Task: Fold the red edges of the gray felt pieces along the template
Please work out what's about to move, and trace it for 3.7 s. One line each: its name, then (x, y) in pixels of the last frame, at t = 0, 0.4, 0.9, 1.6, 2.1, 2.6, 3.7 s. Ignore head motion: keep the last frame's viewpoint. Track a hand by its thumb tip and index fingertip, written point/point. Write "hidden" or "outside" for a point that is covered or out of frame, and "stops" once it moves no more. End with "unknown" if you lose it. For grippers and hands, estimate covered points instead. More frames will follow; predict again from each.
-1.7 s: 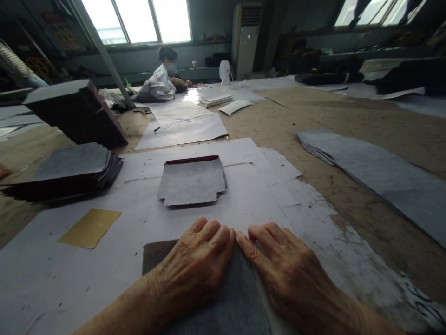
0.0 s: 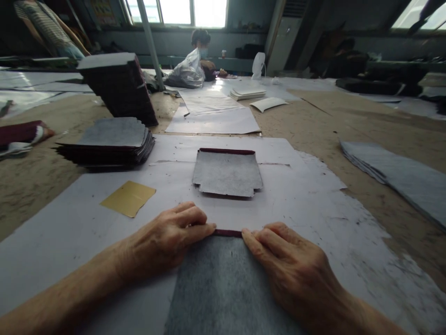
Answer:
gray felt piece with red backing: (223, 288) (218, 286) (208, 284) (209, 281) (208, 283) (225, 286) (250, 246)
left hand: (196, 229)/(219, 230) (204, 238)/(219, 232) (184, 231)/(203, 228) (181, 280)/(198, 253) (182, 279)/(196, 256) (181, 285)/(199, 259) unknown
right hand: (265, 247)/(243, 236) (251, 242)/(231, 236) (229, 240)/(210, 232) (232, 242)/(197, 224) (234, 242)/(190, 229) (232, 230)/(231, 227) (298, 230)/(306, 246)

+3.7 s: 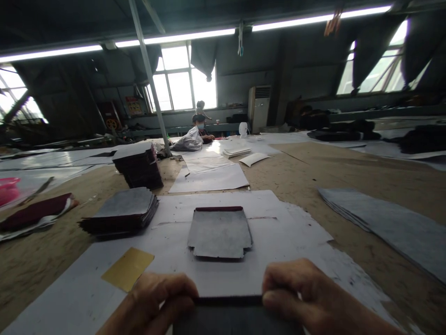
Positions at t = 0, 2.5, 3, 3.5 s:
gray felt piece with red backing: (230, 318) (220, 229) stops
right hand: (269, 296)/(277, 315) outside outside outside

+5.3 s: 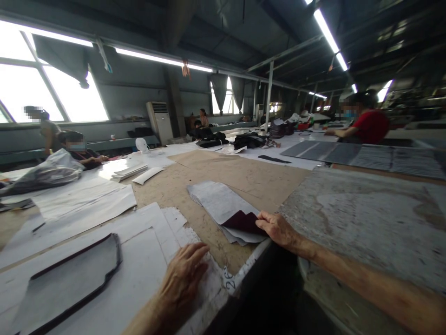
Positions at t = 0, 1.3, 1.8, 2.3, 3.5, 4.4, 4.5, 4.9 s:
gray felt piece with red backing: (240, 220) hidden outside outside outside outside outside outside
left hand: (205, 261)/(212, 248) (229, 239)/(227, 231) (86, 307)/(77, 330) outside outside outside stops

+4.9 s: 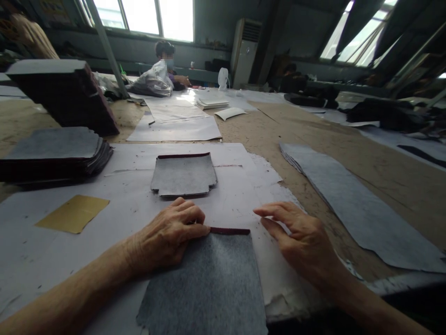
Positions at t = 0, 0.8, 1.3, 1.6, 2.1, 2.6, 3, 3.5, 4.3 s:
gray felt piece with red backing: (208, 284) (188, 276) (177, 269) (173, 263) (172, 266) (181, 273) (182, 299) (177, 260) (182, 163)
left hand: (192, 229)/(212, 235) (170, 224)/(188, 228) (170, 227)/(186, 228) (155, 245)/(175, 241) (153, 268)/(176, 249) (154, 265)/(174, 254) (179, 224)/(185, 225) (174, 229)/(173, 235) (169, 153)/(168, 155)
right hand: (263, 220)/(250, 217) (223, 238)/(200, 228) (202, 235)/(189, 237) (200, 232)/(179, 224) (198, 232)/(169, 223) (207, 222)/(206, 225) (209, 227)/(206, 233) (215, 230)/(219, 239) (204, 152)/(203, 154)

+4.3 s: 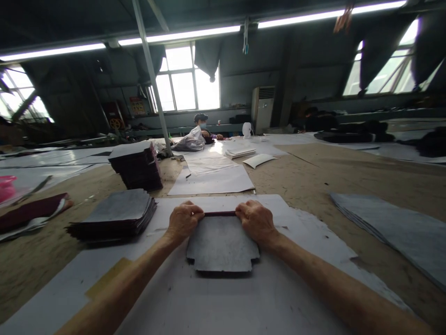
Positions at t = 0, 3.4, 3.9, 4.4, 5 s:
gray felt piece with red backing: (418, 244) hidden hidden outside outside
left hand: (203, 213)/(202, 214) outside outside outside outside

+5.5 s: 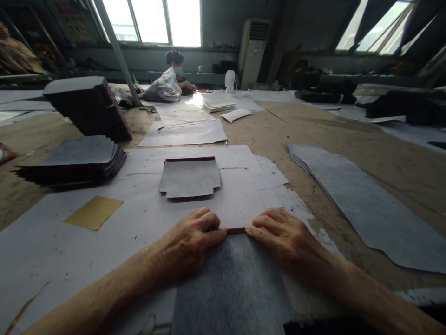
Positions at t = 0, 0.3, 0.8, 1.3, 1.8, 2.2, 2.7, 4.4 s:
gray felt piece with red backing: (233, 284) (231, 283) (231, 285) (222, 281) (216, 279) (206, 276) (204, 274) (205, 231)
left hand: (211, 234)/(229, 239) (210, 234)/(228, 238) (209, 234)/(229, 239) (190, 231)/(209, 233) (188, 239)/(206, 237) (165, 240)/(184, 239) (157, 273)/(182, 259) (149, 215)/(152, 216)
right hand: (261, 232)/(248, 235) (262, 236)/(247, 234) (269, 218)/(259, 212) (240, 236)/(224, 230) (227, 238)/(210, 231) (213, 237)/(193, 232) (217, 236)/(184, 232) (248, 203)/(255, 207)

